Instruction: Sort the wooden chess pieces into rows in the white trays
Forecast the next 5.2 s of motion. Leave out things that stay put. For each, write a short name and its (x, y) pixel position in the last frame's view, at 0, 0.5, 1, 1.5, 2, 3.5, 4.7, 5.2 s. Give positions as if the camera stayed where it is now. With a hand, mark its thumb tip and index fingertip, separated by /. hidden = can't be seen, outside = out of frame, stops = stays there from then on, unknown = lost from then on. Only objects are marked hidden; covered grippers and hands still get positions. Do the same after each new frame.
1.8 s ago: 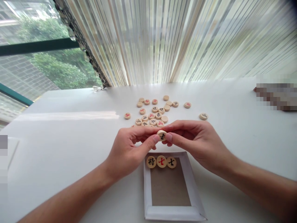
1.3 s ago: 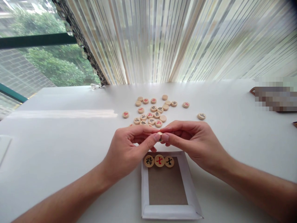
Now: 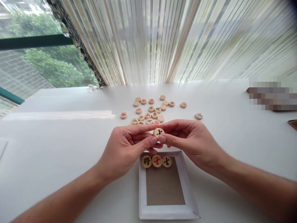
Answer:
round wooden chess piece with black 士 character: (159, 134) (159, 141) (162, 139) (160, 140) (161, 139) (157, 135) (160, 141) (161, 145)
left hand: (163, 140)/(163, 126) (162, 149)/(170, 134) (162, 146)/(167, 133) (162, 149)/(170, 136) (161, 147)/(169, 133) (158, 144)/(157, 131) (160, 148)/(166, 135) (164, 152)/(167, 138)
right hand: (157, 145)/(157, 130) (158, 150)/(166, 141) (158, 152)/(164, 137) (158, 150)/(163, 139) (161, 137)/(160, 137) (158, 145)/(156, 131) (153, 155)/(157, 148) (158, 144)/(165, 155)

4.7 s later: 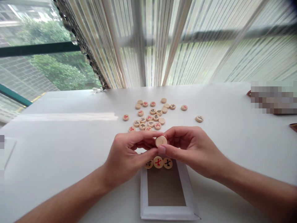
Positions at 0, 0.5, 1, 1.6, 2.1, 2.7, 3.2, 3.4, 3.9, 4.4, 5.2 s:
round wooden chess piece with black 士 character: (161, 142) (162, 146) (164, 147) (162, 144) (163, 144) (174, 159) (173, 161) (171, 162) (169, 162) stops
left hand: (162, 150)/(166, 137) (165, 153)/(168, 140) (163, 152)/(167, 141) (164, 151)/(166, 137) (159, 147)/(161, 145) (166, 162)/(172, 167) (149, 144)/(162, 147) (150, 144)/(163, 149) (150, 146)/(163, 150) (150, 146)/(163, 150) (143, 134)/(152, 135)
right hand: (155, 155)/(159, 150) (159, 145)/(166, 156) (156, 160)/(163, 152) (158, 156)/(159, 148) (170, 152)/(164, 142) (174, 166)/(171, 159) (175, 165)/(172, 162) (174, 166)/(171, 162) (172, 167)/(168, 161) (172, 165)/(169, 162) (178, 154)/(178, 151)

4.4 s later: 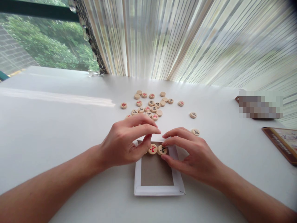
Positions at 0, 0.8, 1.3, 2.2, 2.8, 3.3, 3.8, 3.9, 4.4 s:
left hand: (148, 132)/(161, 137) (142, 121)/(151, 123) (136, 111)/(140, 111) (135, 110)/(139, 110) (130, 107)/(134, 107) (131, 108)/(136, 108) stops
right hand: (165, 152)/(163, 149) (172, 143)/(172, 140) (195, 113)/(194, 117) (195, 112)/(193, 119) (193, 114)/(191, 121) (192, 114)/(191, 123) stops

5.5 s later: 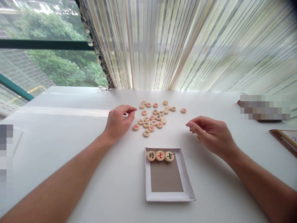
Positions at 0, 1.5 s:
left hand: (133, 113)/(136, 111) (141, 117)/(145, 117)
right hand: (188, 123)/(188, 128) (166, 112)/(166, 111)

